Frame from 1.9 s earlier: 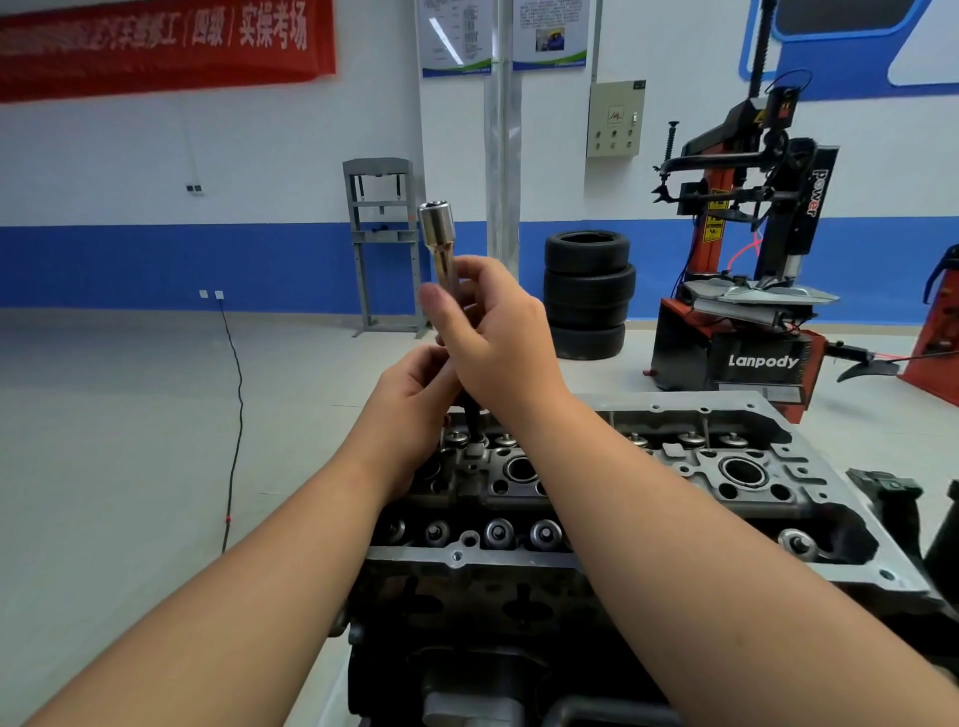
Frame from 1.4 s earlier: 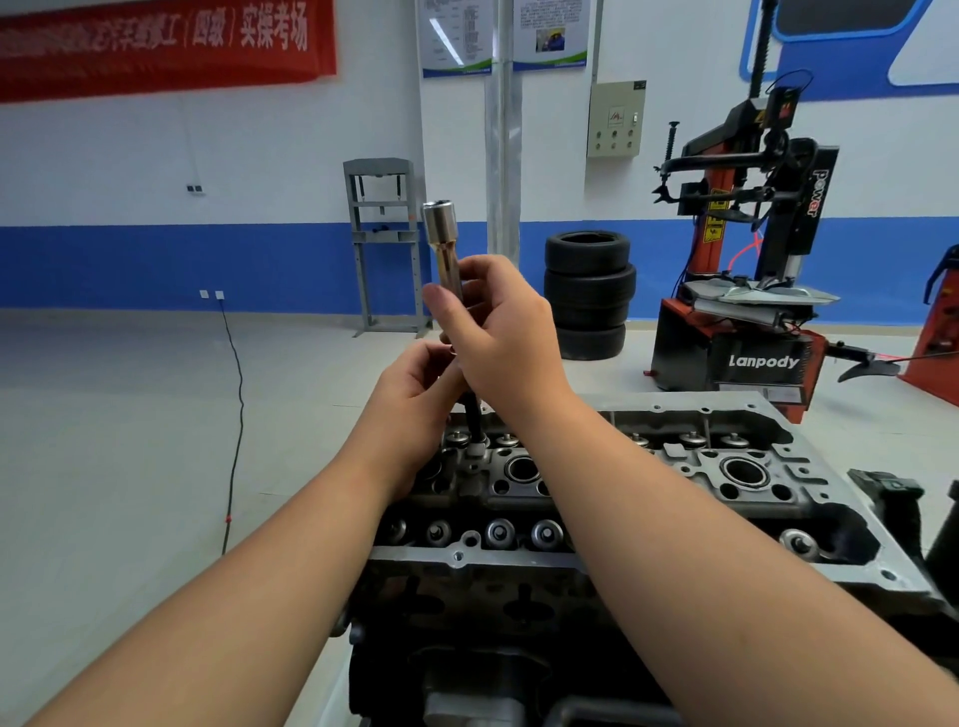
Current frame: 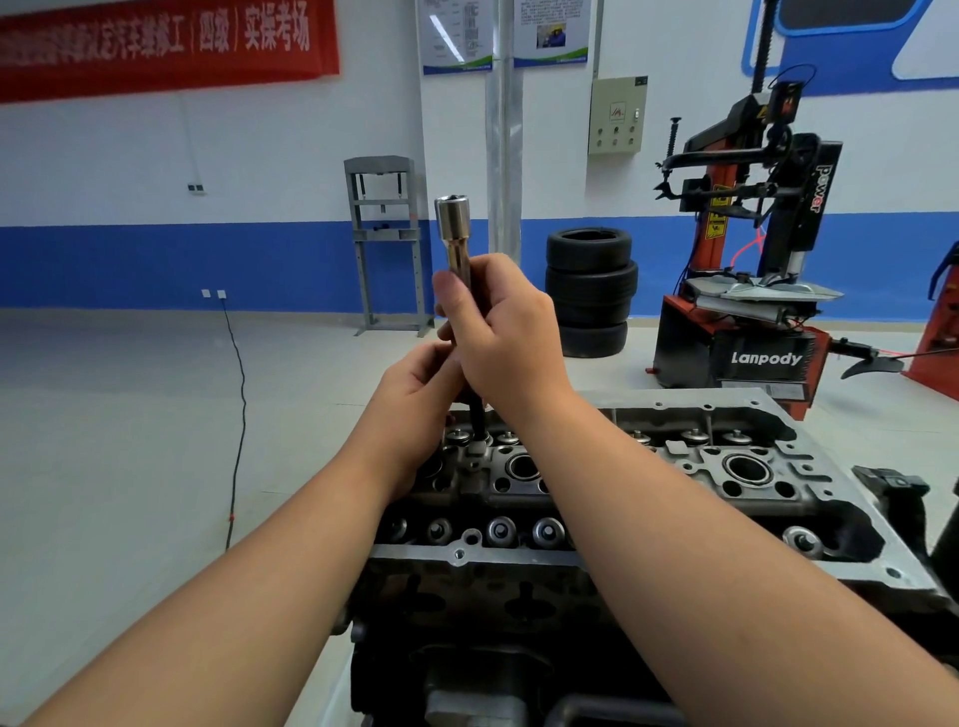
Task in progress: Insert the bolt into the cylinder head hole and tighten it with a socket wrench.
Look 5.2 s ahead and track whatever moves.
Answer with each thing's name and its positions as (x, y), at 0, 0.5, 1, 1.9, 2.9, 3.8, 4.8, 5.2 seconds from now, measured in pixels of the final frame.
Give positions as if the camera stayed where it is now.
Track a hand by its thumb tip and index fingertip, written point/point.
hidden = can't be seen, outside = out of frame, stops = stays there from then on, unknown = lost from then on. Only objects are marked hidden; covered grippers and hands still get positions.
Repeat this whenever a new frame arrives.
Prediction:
right hand: (444, 274)/(450, 288) (446, 273)/(445, 288) (447, 274)/(442, 289) (447, 272)/(442, 288) (448, 270)/(442, 278) (441, 271)/(447, 272) (425, 282)/(444, 270) (441, 266)/(434, 267)

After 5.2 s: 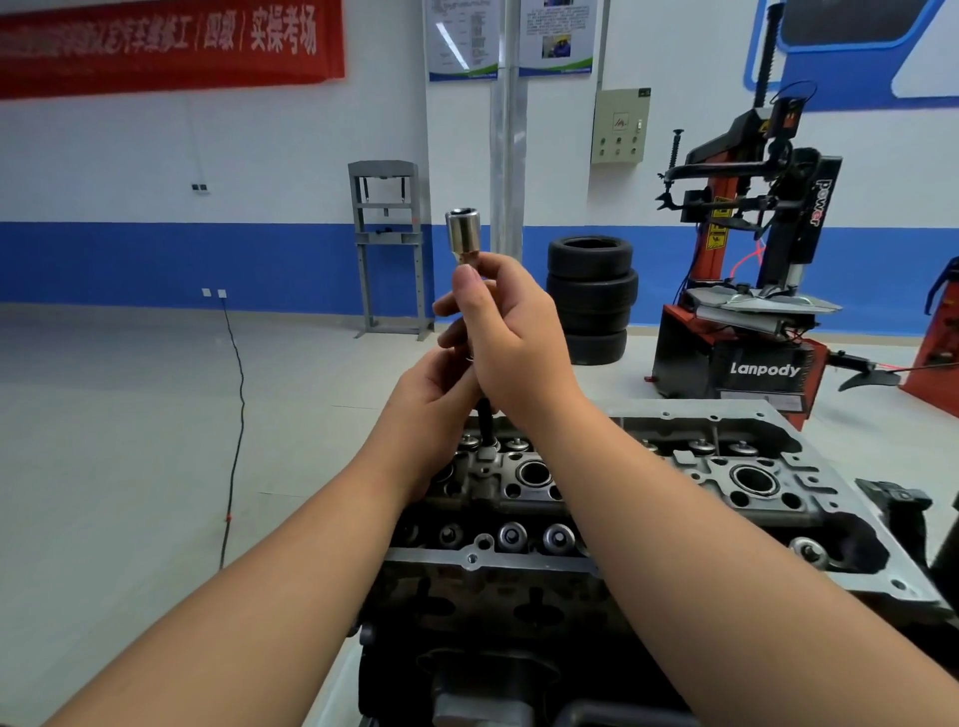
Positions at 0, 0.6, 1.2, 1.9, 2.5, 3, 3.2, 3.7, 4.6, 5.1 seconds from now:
left hand: (493, 352)/(502, 350) (481, 356)/(500, 363) (488, 377)/(483, 382) (482, 354)/(504, 367) (496, 359)/(487, 374) (496, 363)/(493, 366) (476, 356)/(507, 356) (489, 355)/(510, 360) (481, 350)/(502, 367) (487, 345)/(507, 351)
right hand: (458, 274)/(451, 275) (454, 205)/(448, 249) (436, 231)/(430, 246) (438, 205)/(452, 244) (444, 223)/(436, 256) (448, 298)/(462, 308) (479, 283)/(467, 293) (470, 303)/(476, 286) (471, 308)/(489, 251) (474, 299)/(498, 245)

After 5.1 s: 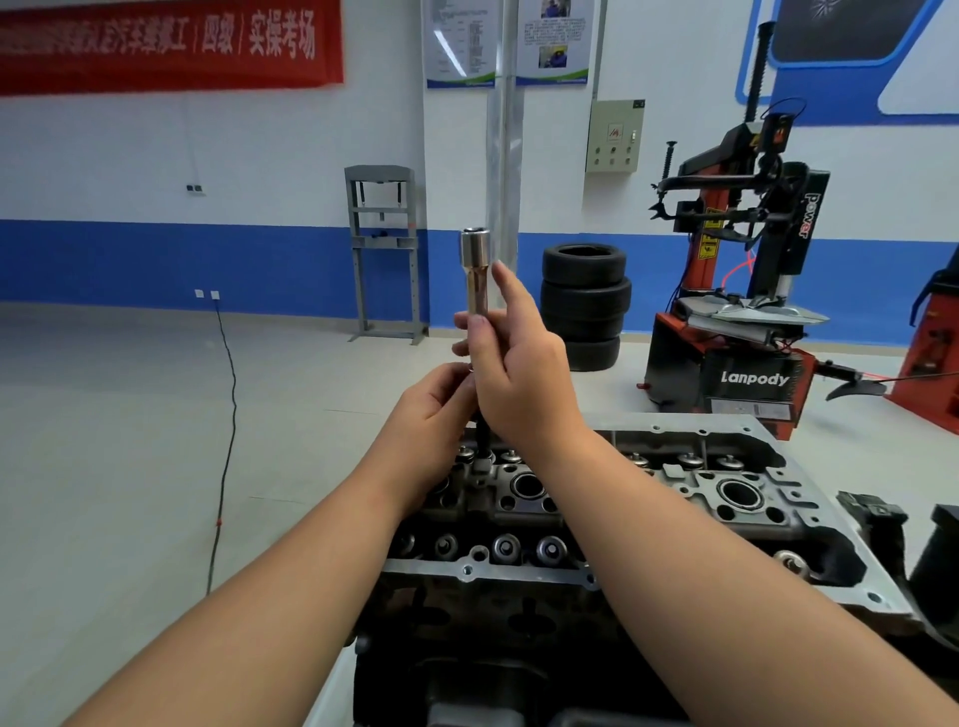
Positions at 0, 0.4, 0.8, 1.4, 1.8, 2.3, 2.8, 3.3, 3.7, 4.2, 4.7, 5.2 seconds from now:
right hand: (472, 317)/(495, 264) (475, 313)/(489, 269) (479, 310)/(493, 264) (465, 318)/(480, 286) (470, 316)/(485, 277) (474, 314)/(485, 276) (478, 314)/(492, 267) (469, 319)/(487, 274) (470, 317)/(494, 262) (461, 322)/(482, 274) (468, 318)/(477, 286) (470, 318)/(483, 272)

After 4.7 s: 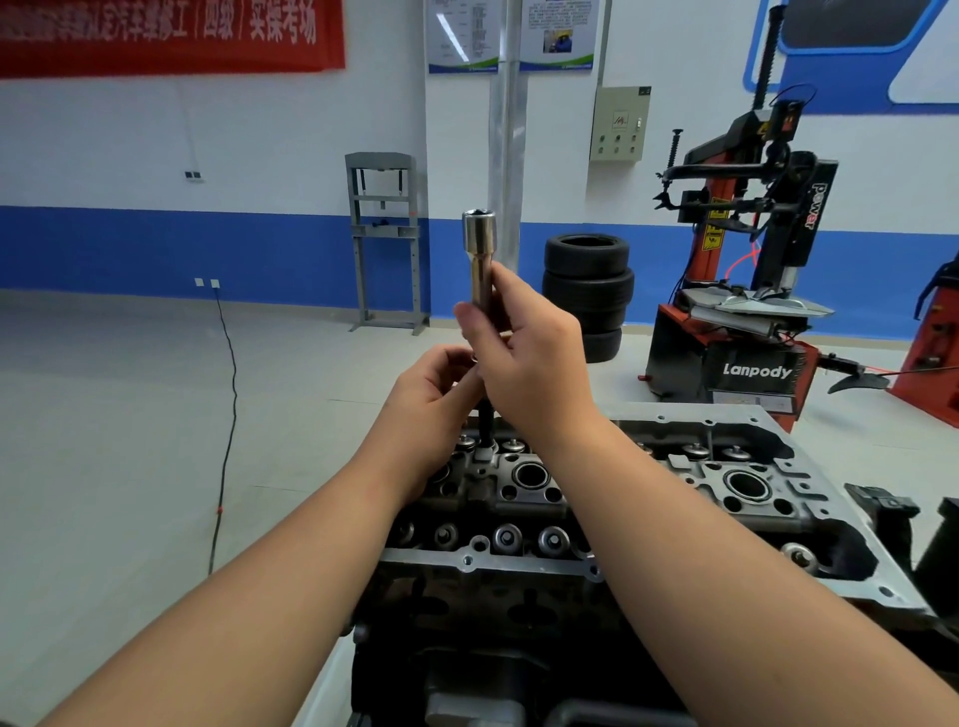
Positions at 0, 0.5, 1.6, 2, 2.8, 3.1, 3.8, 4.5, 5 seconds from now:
right hand: (470, 302)/(479, 269) (472, 302)/(486, 255) (469, 304)/(484, 268) (475, 305)/(489, 266) (468, 307)/(483, 266) (459, 307)/(479, 256) (481, 299)/(496, 247) stops

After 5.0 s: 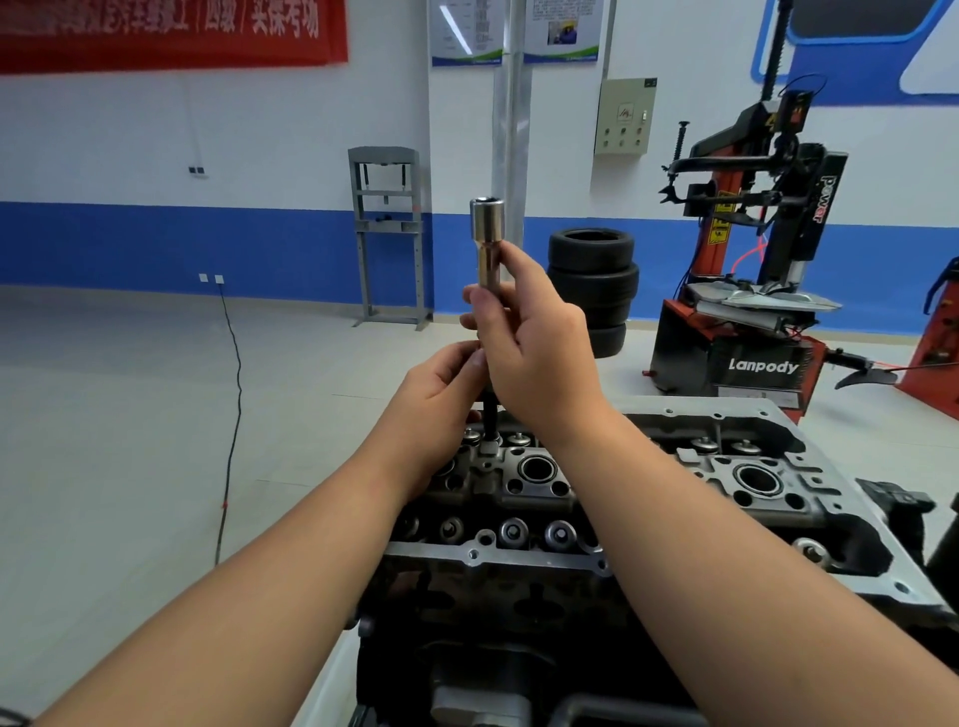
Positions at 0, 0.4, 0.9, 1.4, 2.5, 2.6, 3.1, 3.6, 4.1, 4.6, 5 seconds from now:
right hand: (485, 290)/(498, 243) (493, 289)/(504, 245) (465, 295)/(485, 246) (466, 297)/(496, 232) (478, 294)/(492, 241) (460, 298)/(483, 247) (461, 302)/(483, 254) (471, 303)/(489, 251) (484, 293)/(497, 246) stops

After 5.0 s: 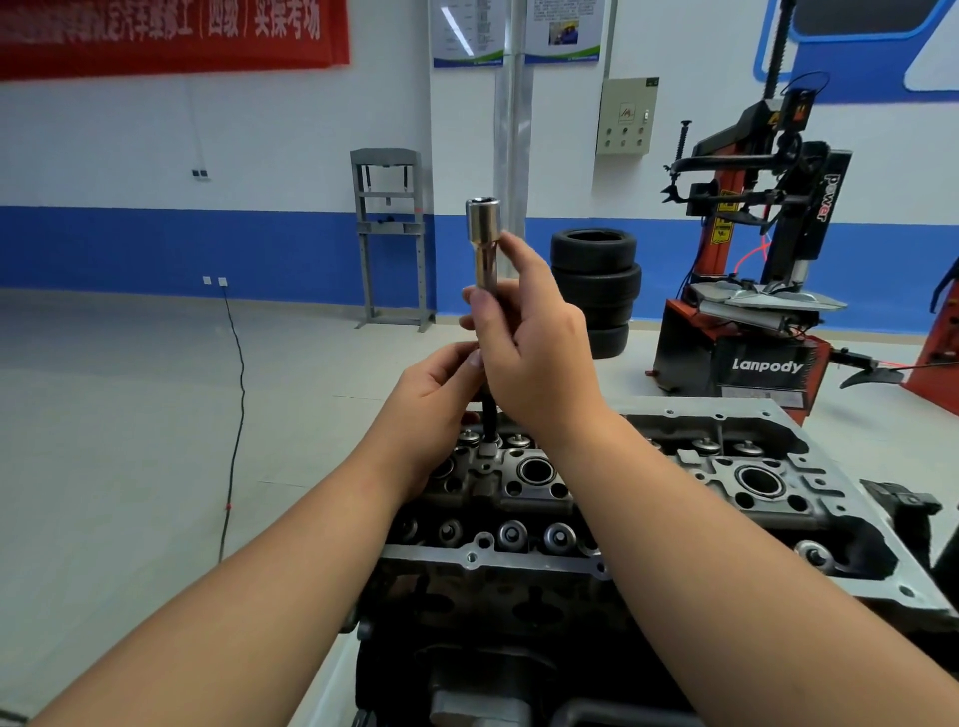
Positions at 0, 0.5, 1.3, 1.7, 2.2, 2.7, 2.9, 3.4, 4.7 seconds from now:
right hand: (483, 292)/(499, 239) (472, 296)/(490, 248) (477, 294)/(488, 243) (478, 293)/(489, 246) (459, 301)/(481, 252) (461, 306)/(481, 255) (477, 299)/(491, 251) (471, 297)/(490, 246) (478, 299)/(489, 243)

